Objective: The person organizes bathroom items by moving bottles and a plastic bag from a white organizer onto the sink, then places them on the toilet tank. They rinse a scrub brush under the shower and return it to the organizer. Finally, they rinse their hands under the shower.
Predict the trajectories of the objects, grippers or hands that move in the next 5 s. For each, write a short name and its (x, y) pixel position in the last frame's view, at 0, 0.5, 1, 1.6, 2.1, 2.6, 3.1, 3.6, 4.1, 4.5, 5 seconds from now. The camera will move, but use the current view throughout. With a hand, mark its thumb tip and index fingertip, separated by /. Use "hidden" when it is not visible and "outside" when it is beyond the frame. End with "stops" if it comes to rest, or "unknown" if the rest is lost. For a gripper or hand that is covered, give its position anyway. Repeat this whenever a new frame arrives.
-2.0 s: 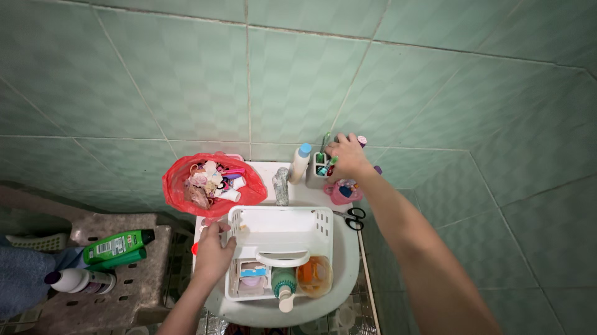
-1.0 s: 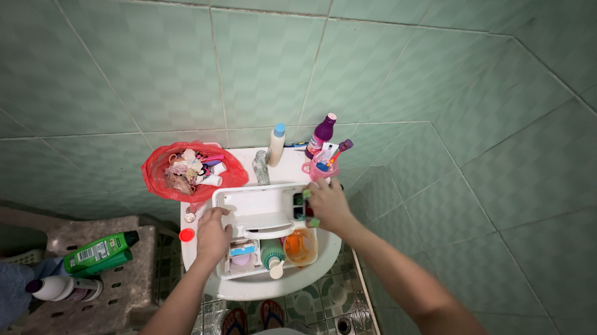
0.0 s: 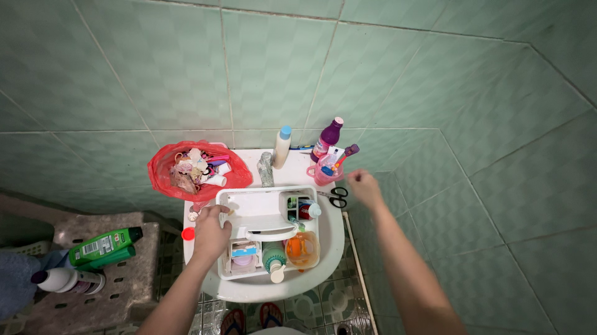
pink cup with toothbrushes: (326, 173) (326, 173) (322, 168) (251, 198) (254, 210) (261, 205) (261, 206) (253, 200) stops
white bottle with blue cap: (282, 148) (282, 148) (282, 148) (282, 148) (282, 148) (282, 148) (282, 148) (270, 141) (271, 142) (270, 144) (215, 203)
left hand: (227, 224)/(226, 211) (208, 230)/(204, 219) (201, 233)/(198, 222) (237, 197)/(233, 202) (242, 206)/(236, 210) (247, 202)/(244, 196) (248, 203)/(238, 196) (205, 186)/(200, 182) (205, 180)/(200, 177) (209, 178)/(205, 175) (189, 202)/(188, 200)
right hand: (350, 176)/(352, 176) (338, 166)/(337, 170) (340, 162)/(335, 173) (270, 181)/(271, 193) (286, 183)/(294, 166) (338, 223)/(339, 212) (335, 220)/(337, 212) (266, 148)/(289, 130) (263, 140)/(277, 128) (266, 141)/(275, 125) (211, 208)/(212, 190)

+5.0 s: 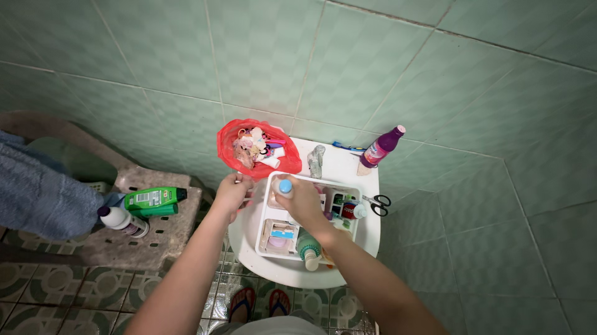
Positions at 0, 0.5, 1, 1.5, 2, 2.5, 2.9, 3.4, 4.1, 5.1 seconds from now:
white bottle with blue cap: (281, 191) (278, 198) (292, 201) stops
red bottle cap: hidden hidden hidden (241, 206) (374, 164) (442, 116) (428, 119) (421, 120) (414, 125) (414, 125)
left hand: (252, 183)/(251, 181) (251, 193)/(249, 191) (240, 193)/(236, 189) (244, 210)/(242, 195) (371, 173)/(377, 156) (408, 148)/(404, 121) (412, 139)/(410, 123) (412, 139)/(410, 124) (402, 147)/(391, 127) (282, 169)/(279, 164)
right hand: (275, 195)/(279, 178) (274, 213)/(281, 190) (285, 221)/(288, 187) (301, 211)/(298, 195) (382, 170)/(372, 167) (436, 124)/(440, 114) (427, 130)/(423, 116) (414, 130)/(427, 126) (424, 156)/(430, 151) (385, 221)/(398, 213)

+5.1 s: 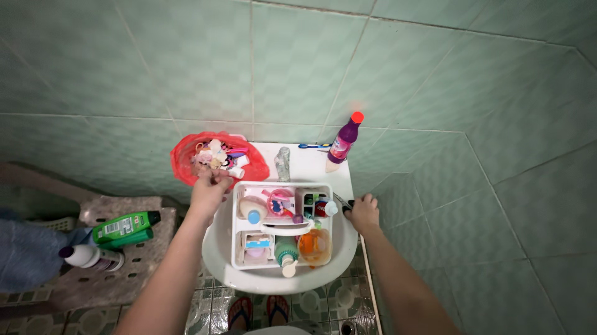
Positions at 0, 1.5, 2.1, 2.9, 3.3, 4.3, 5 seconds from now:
black-handled scissors: (345, 205) (254, 191) (158, 282) stops
white plastic caddy with handle: (284, 226) (284, 226) (284, 226) (277, 224) (288, 228) (207, 315) outside
left hand: (230, 180)/(227, 175) (210, 222)/(209, 219) (238, 233)/(240, 232) (216, 239)/(218, 237) (214, 241)/(216, 239) (127, 307)/(131, 303) outside
right hand: (347, 213)/(358, 204) (250, 179)/(261, 192) (298, 244)/(294, 245) (292, 216)/(295, 221) (297, 210)/(301, 216) (204, 273)/(227, 277) (70, 327)/(92, 330)

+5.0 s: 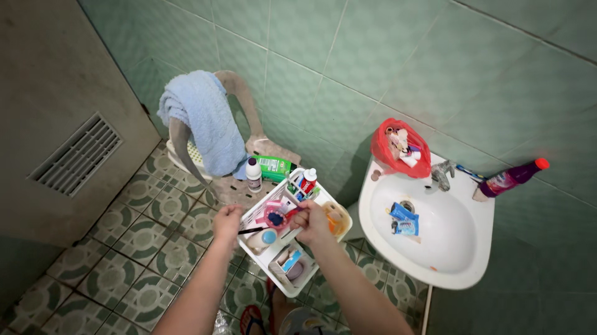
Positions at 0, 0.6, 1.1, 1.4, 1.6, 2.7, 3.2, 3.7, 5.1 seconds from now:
white plastic caddy with handle: (291, 233) (294, 204) (294, 198) (282, 195) (271, 189) (273, 174) stops
white bottle with dark purple cap: (254, 175) (254, 175) (258, 175) (240, 174) (226, 177) (294, 166) (489, 189) (484, 167) hidden
left hand: (240, 209)/(241, 207) (262, 188)/(250, 184) (270, 167)/(257, 157) (253, 161)/(239, 150) (242, 160)/(226, 149) (312, 162)/(304, 138) (403, 157)/(398, 139) (427, 159)/(423, 150) (268, 157)/(266, 151)
right hand: (301, 204)/(313, 214) (300, 187)/(301, 191) (303, 189)/(306, 194) (291, 188)/(291, 191) (280, 183)/(278, 183) (292, 167)/(310, 147) (472, 180)/(495, 185) (473, 162)/(493, 162) (295, 172)/(299, 159)

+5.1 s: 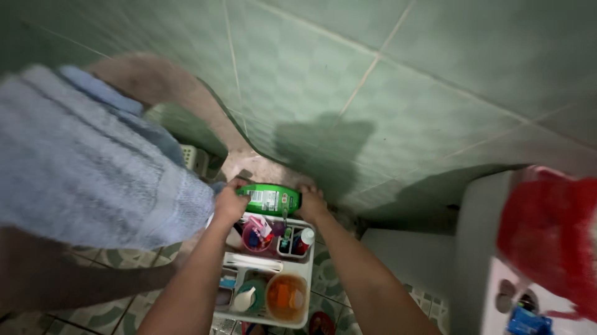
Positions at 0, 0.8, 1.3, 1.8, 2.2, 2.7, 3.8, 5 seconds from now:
bright green bottle with black cap: (268, 199) (252, 175) (246, 178) (240, 173) (227, 167) (421, 214) outside outside
teal green Sunsilk bottle: (266, 214) (266, 214) (266, 210) (260, 208) (283, 169) (519, 274) outside outside
left hand: (246, 197)/(243, 184) (252, 189)/(245, 166) (248, 187)/(239, 168) (246, 182)/(232, 167) (236, 176)/(217, 165) (437, 239)/(416, 182) outside outside
right hand: (294, 212)/(299, 186) (296, 206)/(277, 197) (280, 220)/(272, 206) (273, 212)/(267, 206) (294, 198)/(295, 183) (426, 299)/(457, 255) outside outside

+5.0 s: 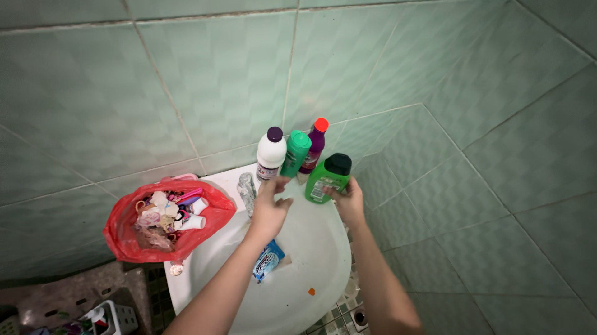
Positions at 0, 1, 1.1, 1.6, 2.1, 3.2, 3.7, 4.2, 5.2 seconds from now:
blue empty sachets: (268, 260) (268, 260) (268, 260) (268, 260) (268, 260) (268, 260) (266, 263) (255, 263) (196, 197)
left hand: (291, 201)/(288, 179) outside outside outside outside (237, 280)/(237, 275) (232, 288)/(232, 286) (229, 297)/(229, 293) (153, 246)/(117, 238)
right hand: (324, 189)/(333, 175) (194, 287)/(207, 285) (212, 266)/(226, 269) (195, 316)/(201, 311) outside (283, 277)/(274, 252) (275, 270)/(272, 263) (264, 259)/(258, 259) (205, 203)/(213, 194)

